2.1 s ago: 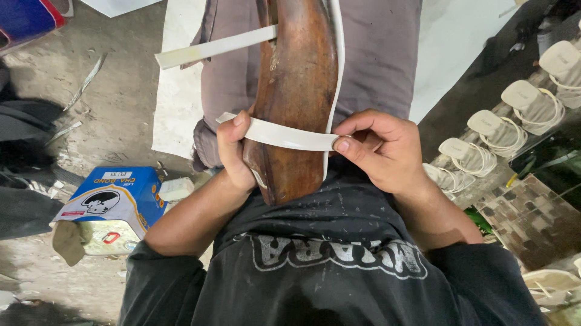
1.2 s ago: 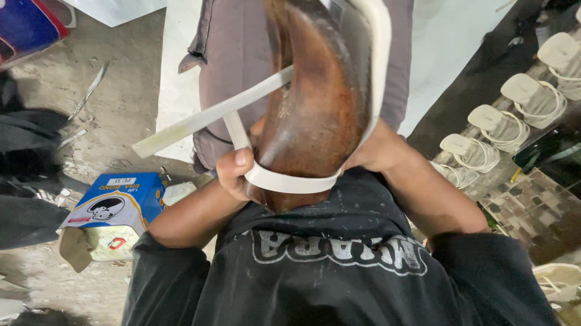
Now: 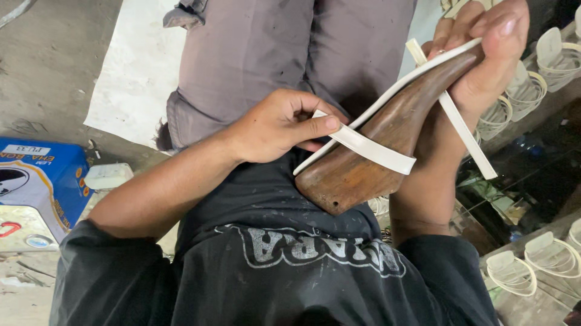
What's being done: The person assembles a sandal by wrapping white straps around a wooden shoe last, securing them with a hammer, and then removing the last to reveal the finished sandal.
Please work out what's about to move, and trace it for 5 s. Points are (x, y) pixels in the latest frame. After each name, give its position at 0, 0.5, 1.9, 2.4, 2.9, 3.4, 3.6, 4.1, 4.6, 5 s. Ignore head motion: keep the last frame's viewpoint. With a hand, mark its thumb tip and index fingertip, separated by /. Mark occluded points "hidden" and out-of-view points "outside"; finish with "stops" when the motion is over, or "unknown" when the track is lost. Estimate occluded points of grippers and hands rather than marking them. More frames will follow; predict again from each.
wooden shoe last with white-edged insole: (381, 140) (420, 179) (368, 127) (363, 147) (364, 211) (400, 125) (369, 117) (357, 119) (365, 102) (341, 70)
wide white strap: (381, 156) (388, 207) (342, 184) (348, 201) (379, 120) (369, 200) (339, 176) (335, 184) (355, 151) (333, 101)
short white toe strap: (466, 134) (480, 202) (383, 114) (370, 137) (389, 186) (435, 122) (399, 104) (383, 111) (377, 75) (364, 31)
left hand: (334, 121)/(344, 125) (352, 173)/(348, 140) (371, 123)/(379, 48) (371, 139)/(375, 87) (360, 219)/(384, 235) (426, 135)/(420, 57) (417, 83)/(406, 33) (367, 101)/(348, 63) (361, 63)/(341, 25) (353, 22)/outside
right hand: (510, 31)/(475, 45) (565, 155)/(540, 137) (416, 124)/(422, 114) (409, 135)/(408, 125) (395, 214)/(405, 181) (461, 111)/(413, 73) (403, 46)/(376, 27) (410, 66)/(384, 54) (426, 63)/(400, 65) (444, 28)/(432, 27)

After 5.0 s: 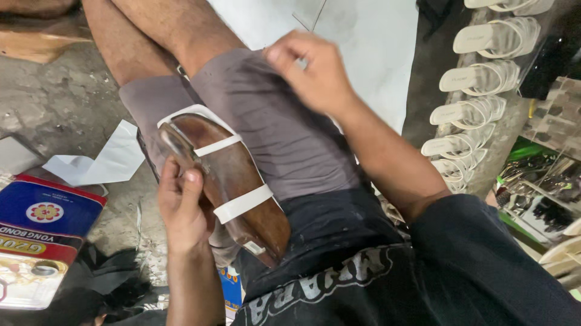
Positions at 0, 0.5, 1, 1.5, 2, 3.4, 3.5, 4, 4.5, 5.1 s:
wooden shoe last with white-edged insole: (229, 181) (232, 169) (237, 172) (239, 209) (243, 225) (319, 188) (316, 189) (247, 231) (247, 228) outside
wide white strap: (243, 204) (248, 193) (252, 198) (264, 248) (268, 268) (336, 215) (335, 218) (271, 269) (275, 261) (255, 257)
short white toe strap: (218, 145) (227, 142) (232, 141) (233, 177) (238, 197) (320, 136) (317, 139) (245, 203) (241, 202) (284, 297)
thin white strap: hidden (308, 34) (332, 11) (247, 190) (243, 211) (293, 193) (288, 202) (264, 191) (251, 221) (294, 278)
left hand: (191, 171)/(190, 145) (200, 168)/(209, 152) (222, 177)/(211, 147) (232, 212)/(207, 175) (214, 238)/(211, 190) (227, 226)/(228, 205) (216, 243)/(208, 214) (247, 251)/(208, 193) (250, 250)/(218, 191) outside/(242, 305)
right hand: (280, 57)/(277, 59) (311, 40)/(315, 35) (332, 8)/(336, 2) (286, 157)/(304, 143) (280, 187)/(292, 170) (318, 161)/(299, 129) (316, 161)/(299, 129) (288, 180)/(302, 171) (293, 197)/(290, 191) (303, 272)/(291, 253)

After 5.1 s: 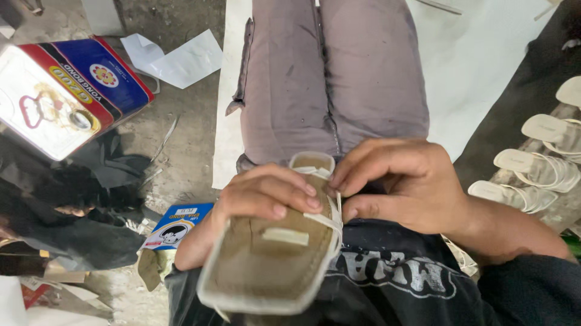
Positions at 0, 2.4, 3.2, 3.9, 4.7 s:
wooden shoe last with white-edged insole: (281, 235) (263, 113) (329, 37) (338, 74) (343, 80)
wide white strap: (311, 171) (276, 134) (340, 74) (343, 121) (342, 127)
short white toe strap: (322, 220) (264, 94) outside (351, 34) (357, 44)
thin white strap: (336, 210) (262, 107) (327, 26) (333, 65) (341, 72)
thin white strap: hidden hidden outside (359, 88) (344, 98)
left hand: (288, 240)/(281, 206) (236, 110)/(254, 110) (323, 60)/(313, 30) (326, 83)/(319, 60) (314, 86)/(333, 61)

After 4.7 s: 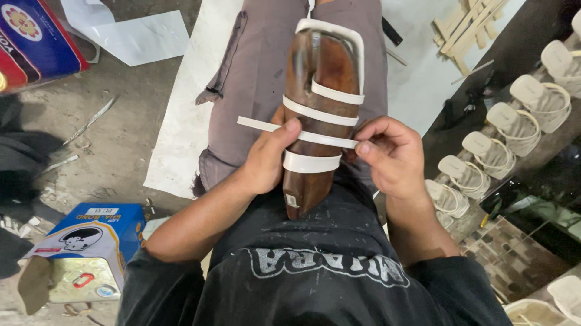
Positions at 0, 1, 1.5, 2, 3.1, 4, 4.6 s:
wooden shoe last with white-edged insole: (320, 122) (303, 134) (330, 127) (365, 168) (349, 83) (322, 62) (323, 56)
wide white strap: (311, 164) (304, 186) (328, 158) (368, 182) (326, 83) (304, 60) (308, 58)
short white toe strap: (338, 95) (314, 128) (354, 87) hidden (366, 100) (351, 80) hidden
thin white strap: (320, 115) (305, 146) (332, 106) (386, 133) (363, 71) (354, 41) (357, 38)
thin white strap: (318, 139) (309, 166) (329, 131) (372, 156) (346, 73) (329, 45) (332, 41)
wooden-handled hammer: hidden hidden hidden hidden hidden (395, 99) (361, 84)
left hand: (295, 122)/(312, 102) (272, 150)/(297, 116) (322, 124)/(328, 101) (349, 147)/(345, 145) (346, 111)/(340, 64) (286, 49)/(264, 41) (287, 43)/(272, 34)
right hand: (358, 146)/(362, 137) (357, 153)/(353, 142) (360, 129)/(359, 107) (424, 64)/(415, 80) (433, 87)/(423, 89) (388, 106)/(397, 95) (359, 100)/(350, 113)

